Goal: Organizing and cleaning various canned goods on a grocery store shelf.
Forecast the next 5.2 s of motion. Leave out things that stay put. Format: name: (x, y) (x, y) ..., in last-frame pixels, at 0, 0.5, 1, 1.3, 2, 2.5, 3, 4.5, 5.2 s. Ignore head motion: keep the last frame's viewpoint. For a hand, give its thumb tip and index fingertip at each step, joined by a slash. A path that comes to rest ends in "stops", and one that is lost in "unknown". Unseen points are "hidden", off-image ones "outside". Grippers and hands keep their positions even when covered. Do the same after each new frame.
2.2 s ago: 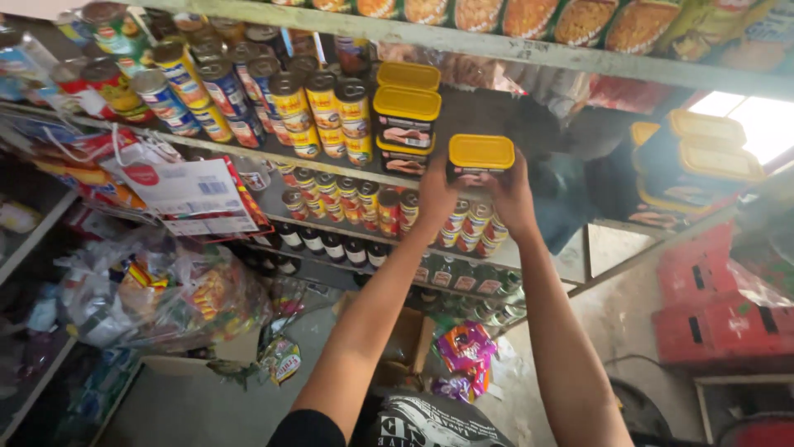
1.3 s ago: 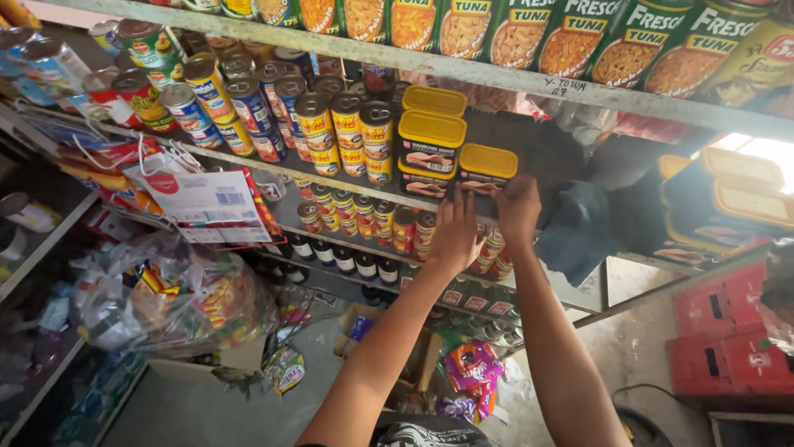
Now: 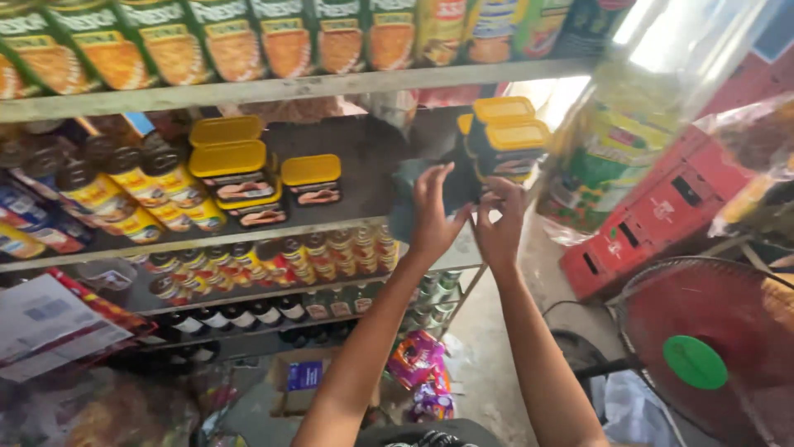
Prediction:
black luncheon meat can with yellow lid: (514, 149) (531, 146) (487, 152) (398, 160) (329, 143) (324, 146) (314, 151) stops
black luncheon meat can with yellow lid: (506, 187) (506, 187) (506, 187) (506, 187) (506, 187) (506, 187) (506, 187) (454, 184) (410, 182)
blue-gray cleaning cloth: (407, 201) (407, 201) (407, 201) (407, 201) (407, 201) (407, 201) (407, 201) (407, 201) (378, 209)
left hand: (470, 207)/(447, 166) (531, 168)/(507, 132) (475, 169)/(456, 139) (388, 179)/(364, 148) (338, 228)/(322, 191) (357, 223)/(341, 189) (466, 210)/(461, 177) (441, 195)/(427, 163) (381, 224)/(377, 208)
right hand: (484, 203)/(488, 183) (527, 191)/(542, 175) (487, 194)/(524, 165) (405, 181)/(428, 147) (332, 157)/(351, 127) (343, 169)/(354, 140) (471, 205)/(487, 174) (464, 187)/(483, 166) (417, 192)/(420, 167)

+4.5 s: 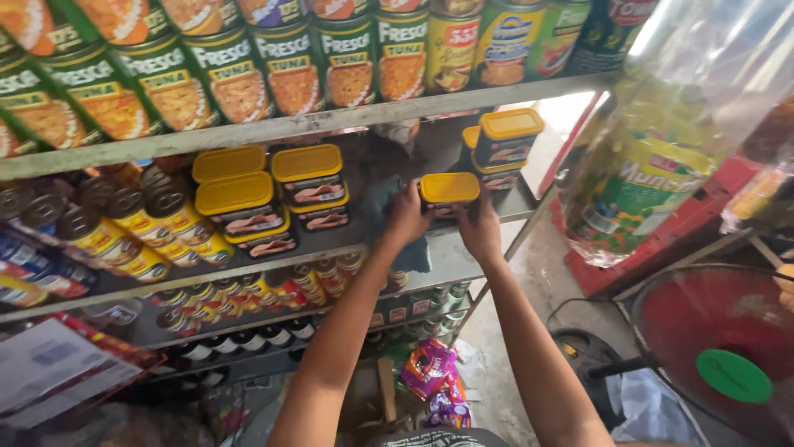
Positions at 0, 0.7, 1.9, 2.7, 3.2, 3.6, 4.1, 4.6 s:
black luncheon meat can with yellow lid: (449, 199) (403, 200) (380, 199) (331, 228) (328, 228) (332, 226) (331, 222) (322, 229)
blue-gray cleaning cloth: (407, 242) (365, 234) (414, 195) (414, 204) (414, 204) (414, 204) (414, 204) (391, 243)
left hand: (436, 210)/(421, 180) (376, 245)/(371, 230) (374, 214)/(375, 197) (318, 250)/(326, 226) (317, 247)/(289, 214) (328, 239)/(278, 211) (325, 237)/(285, 206) (314, 247)/(279, 228)
right hand: (458, 204)/(476, 182) (411, 210)/(414, 185) (402, 215)/(422, 172) (355, 244)/(356, 212) (333, 219)/(319, 183) (336, 190)/(328, 186) (337, 185)/(330, 178) (378, 202)/(377, 181)

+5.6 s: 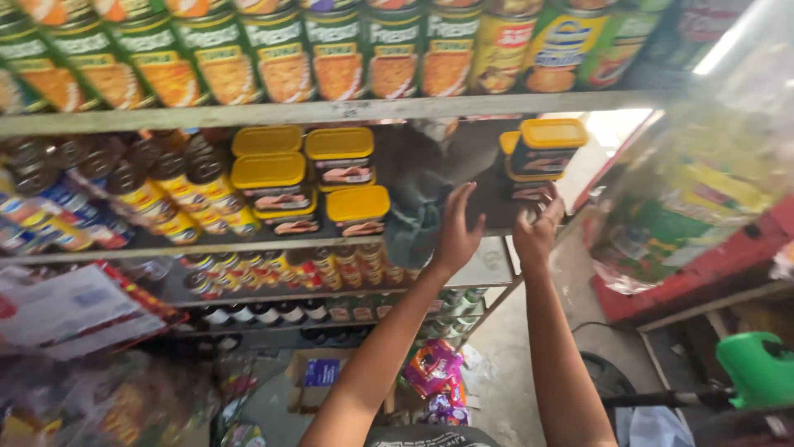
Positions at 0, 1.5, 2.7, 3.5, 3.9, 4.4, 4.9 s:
black luncheon meat can with yellow lid: (548, 145) (551, 151) (507, 171) (499, 172) (485, 174) (360, 184) (338, 196)
black luncheon meat can with yellow lid: (531, 185) (538, 189) (497, 209) (485, 211) (478, 210) (469, 207) (469, 207)
black luncheon meat can with yellow lid: (507, 144) (509, 143) (460, 166) (449, 174) stops
left hand: (484, 216)/(470, 182) (528, 192)/(500, 147) (487, 212)/(464, 176) (478, 215)/(459, 178) (471, 214)/(439, 178) (349, 233)/(322, 201) (335, 256)/(303, 222)
right hand: (523, 205)/(545, 182) (532, 191)/(533, 171) (498, 215)/(507, 190) (500, 189)/(513, 162) (483, 190)/(507, 150) (362, 198)/(378, 160) (342, 206)/(357, 179)

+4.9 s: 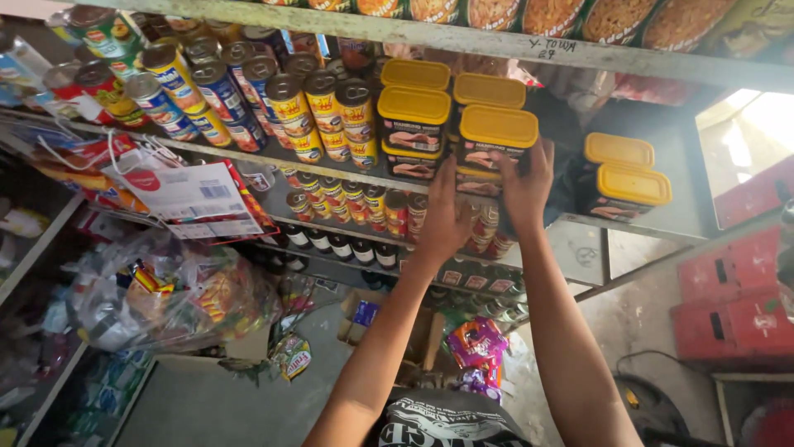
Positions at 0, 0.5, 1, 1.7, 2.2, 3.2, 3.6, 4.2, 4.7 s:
black luncheon meat can with yellow lid: (628, 194) (628, 194) (628, 194) (628, 194) (628, 194) (628, 194) (628, 194) (628, 194) (612, 192)
blue-gray cleaning cloth: (555, 196) (555, 196) (555, 196) (555, 196) (555, 196) (555, 196) (559, 190) (620, 256) (603, 249)
left hand: (465, 200)/(450, 157) (462, 209)/(451, 162) (468, 209)/(442, 162) (467, 206)/(440, 157) (474, 203)/(442, 152) (550, 218)/(555, 176) (538, 206)/(553, 187) (612, 219)/(606, 179) (609, 208)/(581, 129)
right hand: (495, 152)/(522, 127) (500, 155)/(521, 127) (497, 164)/(518, 135) (492, 171)/(511, 141) (494, 188)/(506, 158) (635, 221)/(648, 195) (634, 224)/(647, 201) (622, 254)/(664, 205) (621, 227)/(658, 175)

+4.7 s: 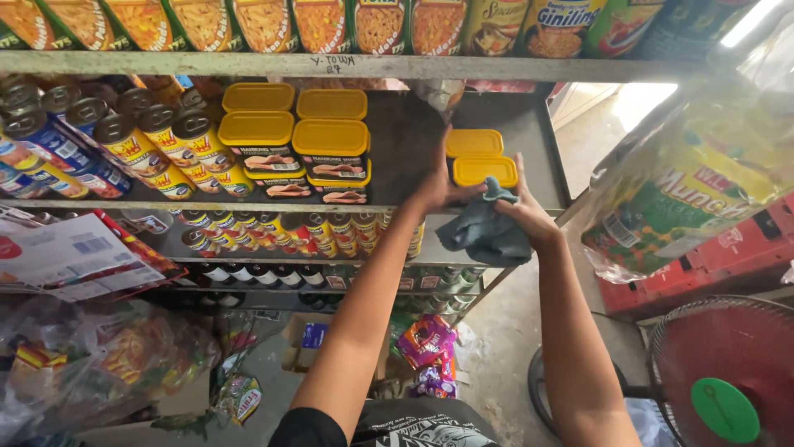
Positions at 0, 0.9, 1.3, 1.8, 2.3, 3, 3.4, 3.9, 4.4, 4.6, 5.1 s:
black luncheon meat can with yellow lid: (484, 175) (420, 172) (428, 178) (438, 183) (442, 185) (404, 260) (385, 281) (351, 275) (335, 285) (331, 290) (332, 292)
black luncheon meat can with yellow lid: (474, 144) (408, 140) stops
blue-gray cleaning cloth: (486, 228) (431, 226) (430, 227) (440, 239) (444, 237) (427, 310) (436, 293) (347, 279) (336, 305) (316, 303) (374, 311)
left hand: (484, 190)/(446, 124) (411, 196)/(381, 165) (416, 202)/(388, 168) (428, 216)/(395, 170) (424, 211)/(399, 171) (374, 259)/(406, 230) (349, 258)/(385, 246) (321, 251)/(359, 242) (296, 257)/(340, 245) (292, 260)/(339, 249) (297, 266)/(332, 254)
right hand: (494, 205)/(518, 153) (427, 205)/(440, 161) (424, 202)/(446, 163) (442, 212)/(465, 167) (445, 207)/(470, 167) (430, 271)/(419, 252) (454, 272)/(448, 244) (351, 320)/(327, 292) (348, 312)/(338, 277) (331, 294)/(324, 275) (443, 279)/(442, 266)

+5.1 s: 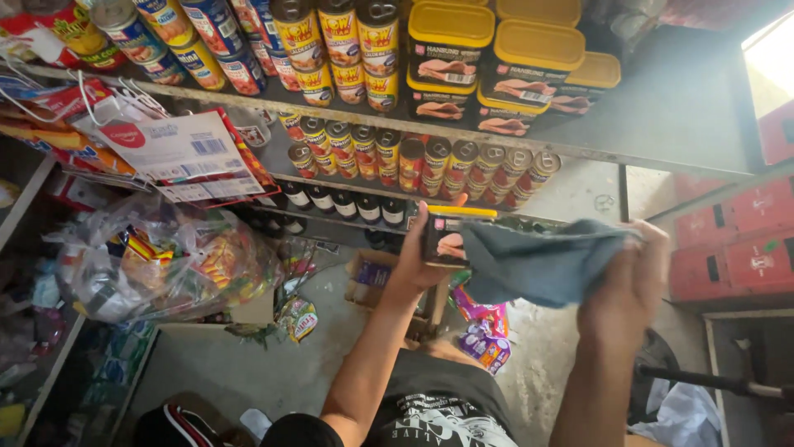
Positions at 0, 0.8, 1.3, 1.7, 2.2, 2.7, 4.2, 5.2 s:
black luncheon meat can with yellow lid: (454, 236) (462, 248) (464, 249) (449, 238) (465, 239) (448, 202) (500, 230) (477, 218)
blue-gray cleaning cloth: (540, 262) (514, 231) (482, 223) (476, 234) (486, 249) (467, 240) (500, 303) (510, 261)
left hand: (420, 203)/(460, 196) (433, 217)/(468, 226) (439, 216)/(479, 215) (428, 203)/(470, 209) (431, 214)/(472, 208) (410, 196)/(461, 189) (472, 222)/(499, 216) (452, 200)/(476, 215)
right hand: (623, 240)/(624, 226) (559, 259)/(552, 236) (490, 233)/(492, 197) (469, 260)/(462, 233) (485, 262)/(483, 238) (477, 269)/(477, 239) (507, 270)/(515, 256) (516, 274)/(510, 233)

